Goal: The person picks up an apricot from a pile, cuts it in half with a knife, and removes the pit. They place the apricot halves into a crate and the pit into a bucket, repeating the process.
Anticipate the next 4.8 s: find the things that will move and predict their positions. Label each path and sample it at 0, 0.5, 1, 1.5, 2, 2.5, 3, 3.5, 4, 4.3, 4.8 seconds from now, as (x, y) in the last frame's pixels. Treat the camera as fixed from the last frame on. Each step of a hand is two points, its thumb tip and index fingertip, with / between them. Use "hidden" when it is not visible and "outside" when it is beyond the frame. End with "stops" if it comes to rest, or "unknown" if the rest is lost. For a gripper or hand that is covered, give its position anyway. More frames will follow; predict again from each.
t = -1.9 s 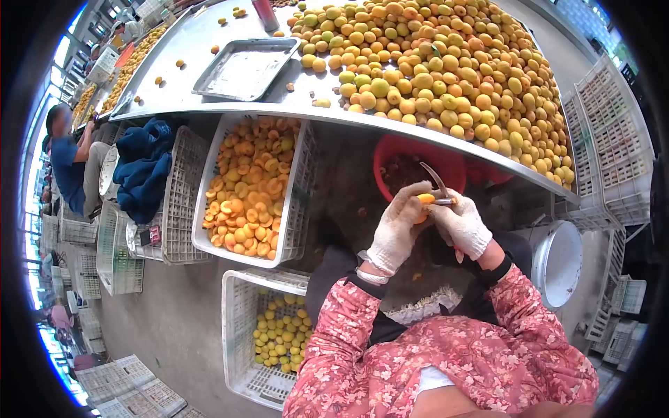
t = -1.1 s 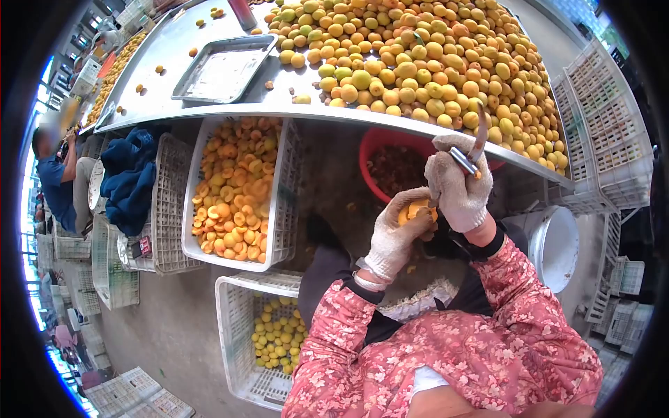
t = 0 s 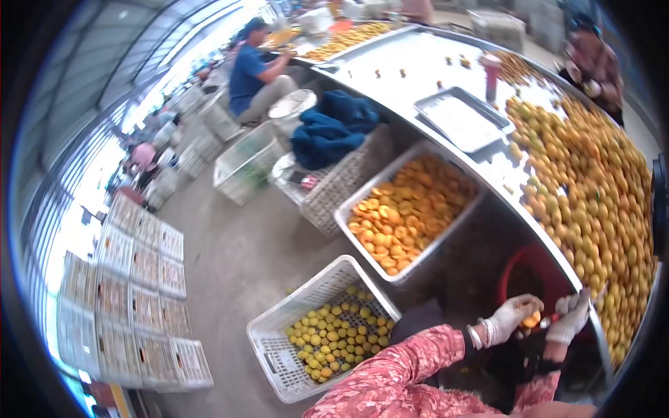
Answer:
curved knife with red handle: (568, 308) (549, 310) (594, 235) (561, 192) (560, 234) (565, 325) (546, 309) (540, 311) (538, 315) (531, 319) (530, 319)
orange apricot: (531, 318) (522, 299) hidden hidden hidden hidden hidden hidden hidden hidden hidden
yellow-orange apricot: hidden hidden hidden hidden (540, 235) (529, 295) (533, 304) (525, 311) (529, 293) stops
left hand: (537, 302)/(540, 309) (518, 279)/(525, 282) (486, 237)/(502, 238) (511, 239)/(518, 241) (518, 254)/(526, 250) (525, 309)/(535, 280) (532, 318)/(542, 293) (528, 320)/(532, 300) (527, 297)/(537, 281) stops
right hand: (583, 290)/(577, 294) (533, 321)/(538, 313) (586, 244)/(590, 232) (561, 198)/(563, 199) (542, 243)/(545, 226) (567, 309)/(558, 305) (538, 320)/(538, 320) (536, 315)/(524, 328) (531, 324)/(525, 327) (521, 330)/(521, 331) (520, 324)/(518, 327)

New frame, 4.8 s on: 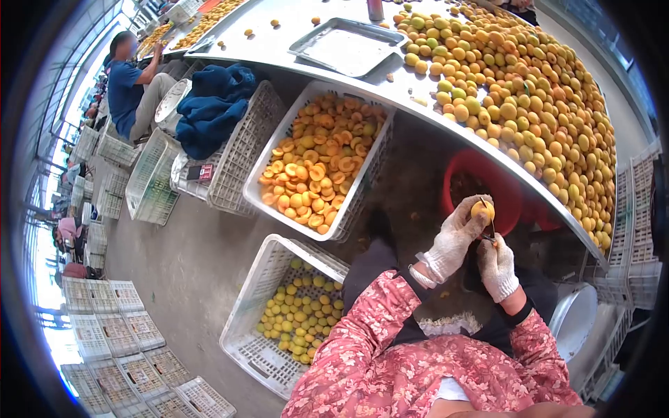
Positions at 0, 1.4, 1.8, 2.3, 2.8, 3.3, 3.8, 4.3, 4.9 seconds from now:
curved knife with red handle: (493, 234) (485, 225) (480, 226) (491, 230) (493, 228) (492, 241) (500, 235) stops
yellow-orange apricot: (482, 212) (474, 208) (470, 212) (480, 216) (485, 222) (493, 229) (492, 228) (497, 230) (448, 190)
left hand: (484, 213)/(486, 198) (483, 207)/(477, 196) (472, 205)/(476, 212) (483, 217)/(490, 209) (492, 226)/(493, 210) (496, 241)/(502, 216) (487, 239)/(496, 218) (495, 221)/(504, 216) (449, 189)/(449, 173)
right hand: (483, 244)/(482, 247) (477, 238)/(472, 236) (475, 240)/(467, 234) (485, 244)/(479, 249) (489, 242)/(485, 245) (488, 254)/(492, 236) (492, 247)/(498, 221) (499, 248)/(498, 225) (491, 251)/(490, 246)

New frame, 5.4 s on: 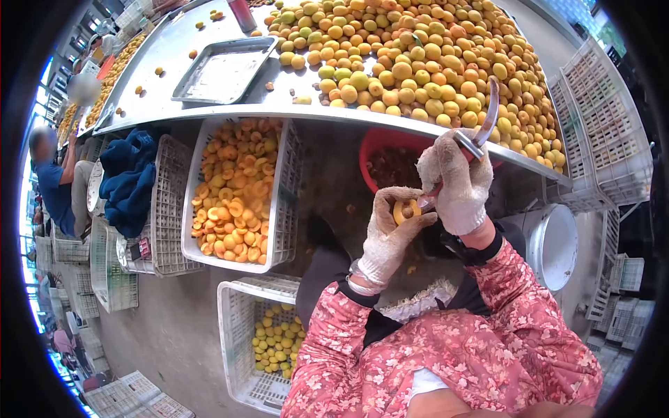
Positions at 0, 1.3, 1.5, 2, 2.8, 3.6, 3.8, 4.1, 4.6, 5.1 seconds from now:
curved knife with red handle: (477, 144) (492, 161) (513, 156) (519, 111) (522, 148) (545, 158) (545, 197) (525, 264) (521, 293) (491, 288)
yellow-orange apricot: (407, 211) (407, 213) (405, 218) (247, 150) hidden hidden hidden hidden hidden hidden
yellow-orange apricot: hidden hidden hidden hidden hidden (521, 153) (516, 210) (511, 263) (496, 305) (486, 301)
left hand: (425, 218)/(412, 194) (388, 191)/(414, 192) (399, 196)/(409, 196) (271, 150)/(264, 149) (451, 95)/(444, 82) (518, 145)/(518, 136) (505, 192)/(519, 190) (502, 258)/(515, 247) (491, 302)/(498, 285) (484, 299)/(488, 285)
right hand: (446, 140)/(441, 146) (484, 151)/(474, 165) (502, 149)/(501, 162) (515, 108)/(510, 113) (515, 159)/(515, 158) (549, 167)/(540, 165) (546, 219)/(538, 210) (515, 283)/(530, 251) (517, 312)/(513, 304) (484, 309)/(490, 295)

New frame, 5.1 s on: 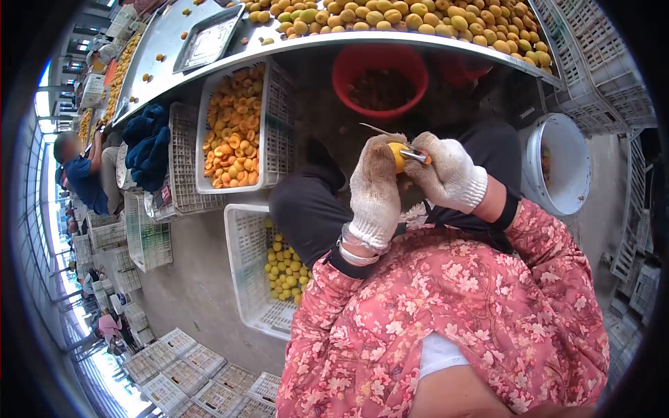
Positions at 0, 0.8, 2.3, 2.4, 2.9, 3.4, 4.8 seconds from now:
curved knife with red handle: (408, 147) (407, 164) (403, 164) (406, 167) (409, 164) (400, 153) (407, 164)
yellow-orange apricot: (396, 157) (373, 150) (383, 152) (384, 154) (387, 150) (382, 148) (397, 159)
left hand: (379, 146)/(403, 143) (364, 160)/(367, 128) (358, 151)/(395, 132) (362, 149)/(398, 132) (367, 150)/(400, 137) (360, 140)/(403, 134) (403, 164)/(397, 134)
right hand: (403, 171)/(411, 157) (404, 186)/(404, 182) (397, 183)/(400, 168) (398, 183)/(401, 168) (400, 182)/(403, 177) (397, 176)/(399, 161) (403, 179)/(394, 140)

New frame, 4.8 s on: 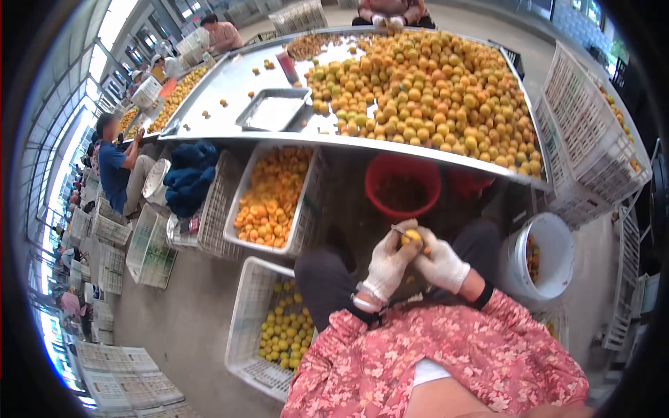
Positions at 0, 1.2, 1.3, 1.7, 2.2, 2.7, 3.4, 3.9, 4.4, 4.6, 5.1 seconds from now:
curved knife with red handle: (418, 245) (460, 197) (458, 199) (460, 212) (456, 208) (459, 215) (473, 195) (457, 206) (457, 187) (464, 170) (436, 208)
yellow-orange apricot: (412, 240) (407, 252) (410, 254) (416, 258) (428, 265) (428, 269) (277, 155) hidden hidden hidden hidden
yellow apricot: hidden hidden hidden hidden hidden hidden hidden hidden hidden (403, 127) (423, 207)
left hand: (416, 244)/(415, 224) (415, 255)/(413, 237) (417, 258)/(415, 239) (423, 260)/(422, 245) (431, 272)/(430, 256) (423, 261)/(428, 257) (291, 167)/(303, 167) (390, 115)/(379, 109) (389, 99)/(388, 98) (388, 117)/(402, 119) (417, 198)/(426, 195)
right hand: (414, 254)/(411, 228) (434, 200)/(432, 190) (430, 202)/(432, 189) (428, 214)/(432, 199) (440, 204)/(439, 203) (450, 195)/(450, 202) (462, 186)/(461, 190) (447, 208)/(445, 210) (456, 191)/(450, 203) (459, 177)/(455, 183) (434, 222)/(433, 221)

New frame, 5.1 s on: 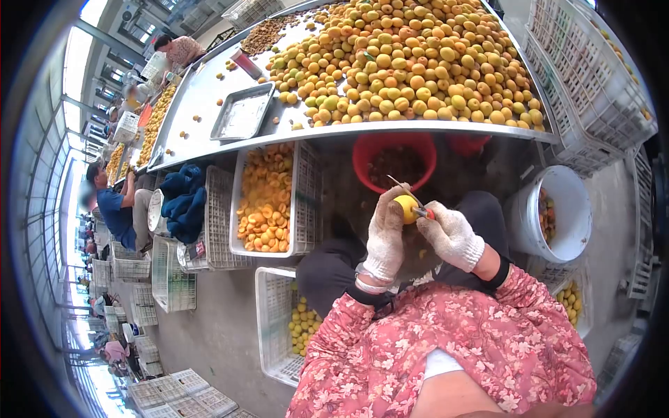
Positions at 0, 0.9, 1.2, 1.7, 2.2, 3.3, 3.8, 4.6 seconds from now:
curved knife with red handle: (420, 206) (415, 244) (410, 248) (404, 247) (407, 247) (399, 236) (399, 239) (404, 244)
yellow apricot: (405, 209) (389, 242) (386, 242) (384, 242) (389, 239) (383, 231) (383, 233) (384, 239)
left hand: (393, 203)/(408, 190) (363, 237)/(391, 222) (365, 244)/(388, 223) (380, 244)/(385, 222) (368, 239)/(393, 220) (365, 232)/(382, 212) (358, 231)/(400, 225) (393, 242)/(386, 223)
right hand: (420, 223)/(420, 220) (412, 253)/(412, 269) (409, 265)/(411, 264) (402, 263)/(405, 259) (401, 262)/(400, 244) (396, 254)/(400, 250) (398, 256)/(393, 237) (402, 259)/(402, 242)

